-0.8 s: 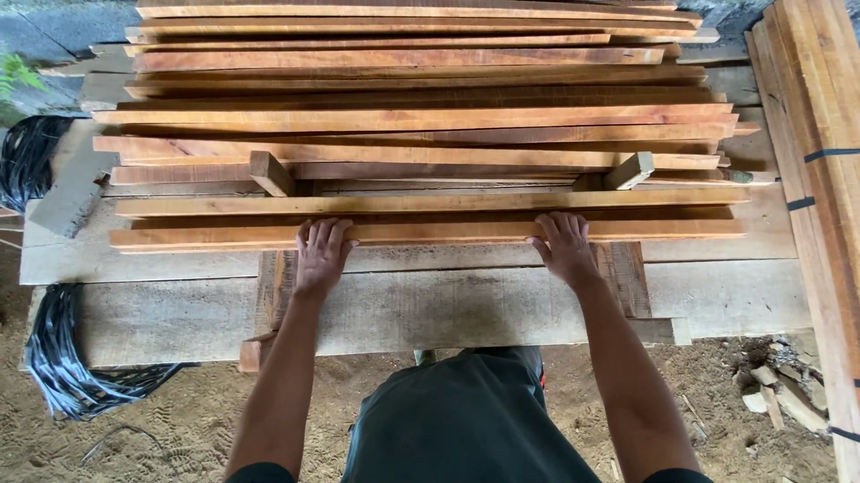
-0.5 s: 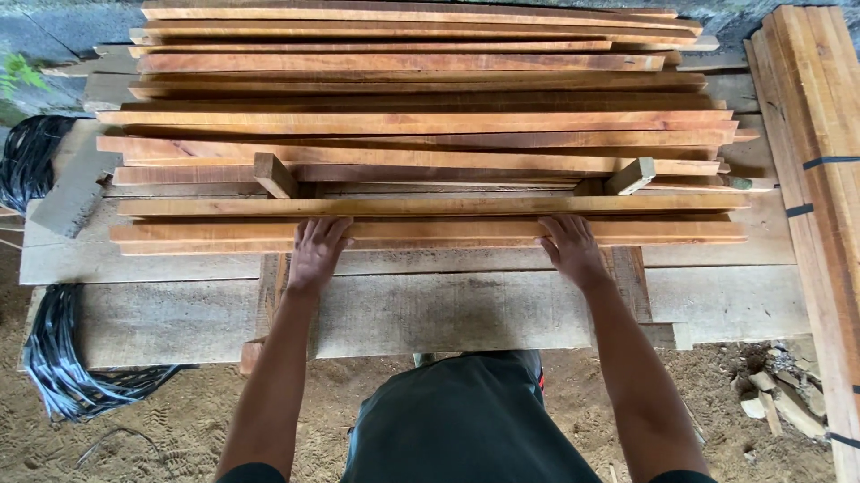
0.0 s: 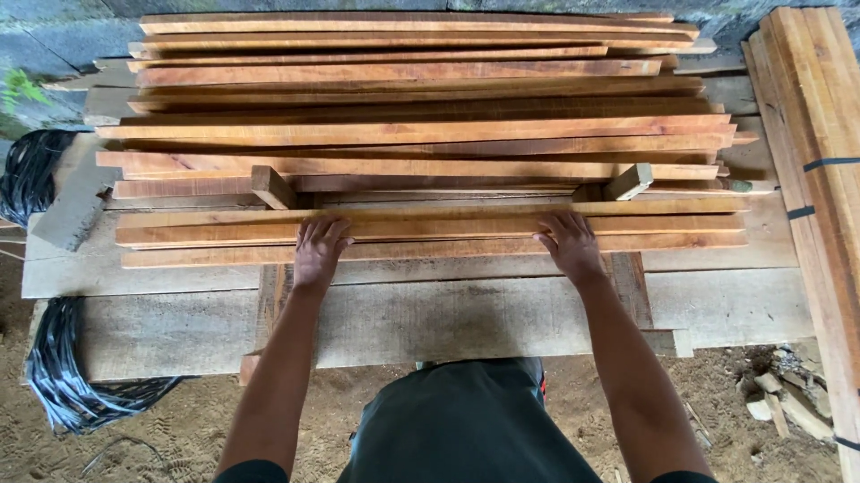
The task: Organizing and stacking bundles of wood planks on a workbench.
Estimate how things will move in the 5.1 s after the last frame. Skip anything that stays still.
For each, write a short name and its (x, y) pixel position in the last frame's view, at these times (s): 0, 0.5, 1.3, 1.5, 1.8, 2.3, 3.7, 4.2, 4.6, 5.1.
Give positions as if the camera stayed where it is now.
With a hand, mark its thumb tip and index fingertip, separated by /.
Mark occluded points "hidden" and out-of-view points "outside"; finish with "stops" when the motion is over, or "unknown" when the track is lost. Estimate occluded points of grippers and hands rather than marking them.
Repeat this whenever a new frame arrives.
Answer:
orange wooden plank: (430, 229) (428, 229) (428, 251) (429, 253) (439, 258) (438, 251) hidden (430, 242) stops
pale tan wooden plank: (433, 248) (433, 248) (436, 266) (436, 271) (437, 278) (439, 281) (434, 247) (432, 229) (434, 224) (431, 221)
left hand: (353, 240)/(349, 222) (350, 239)/(348, 221) (344, 265)/(346, 241) (346, 268)/(345, 245) (351, 272)/(355, 249) (354, 263)/(353, 237) (366, 257)/(361, 235) (353, 241)/(350, 221) (365, 239)/(353, 199) (384, 239)/(370, 202)
right hand: (538, 234)/(538, 219) (538, 236)/(539, 217) (541, 256)/(541, 235) (544, 261)/(546, 242) (545, 277)/(550, 257) (542, 256)/(543, 239) (524, 252)/(536, 232) (535, 235)/(540, 219) (532, 235)/(539, 195) (515, 236)/(524, 202)

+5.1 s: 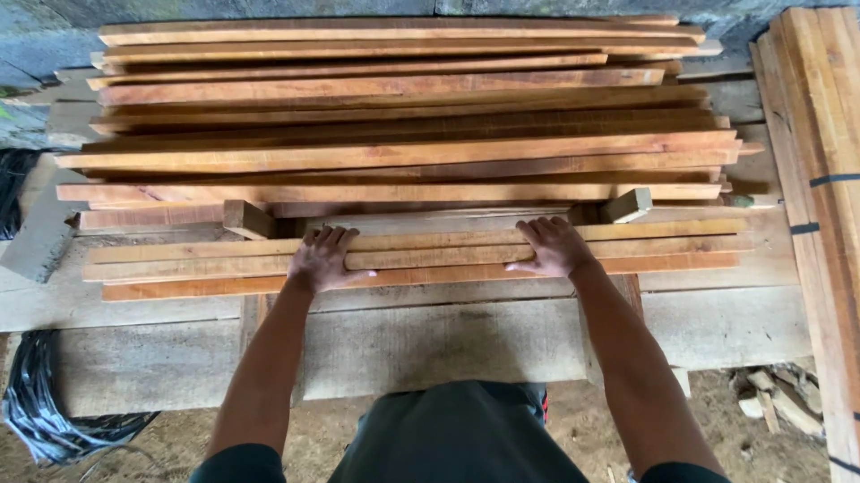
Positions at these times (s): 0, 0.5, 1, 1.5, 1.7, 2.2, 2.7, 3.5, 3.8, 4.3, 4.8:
pale tan wooden plank: (421, 258) (417, 260) (414, 277) (416, 258) stops
left hand: (373, 271)/(357, 232) (375, 269)/(357, 252) (370, 280)/(358, 260) (371, 268)/(352, 229) (372, 270)/(349, 234) (365, 251)/(353, 239) (380, 234)/(369, 241) (387, 231)/(374, 238) (377, 225)/(372, 214) (341, 128)/(333, 113) (340, 133)/(336, 120)
right hand: (511, 263)/(520, 227) (506, 262)/(517, 241) (507, 273)/(520, 254) (501, 255)/(519, 226) (503, 259)/(522, 225) (516, 246)/(528, 233) (480, 232)/(505, 245) (485, 227)/(503, 235) (512, 203)/(519, 203) (532, 123)/(538, 112) (523, 119)/(525, 110)

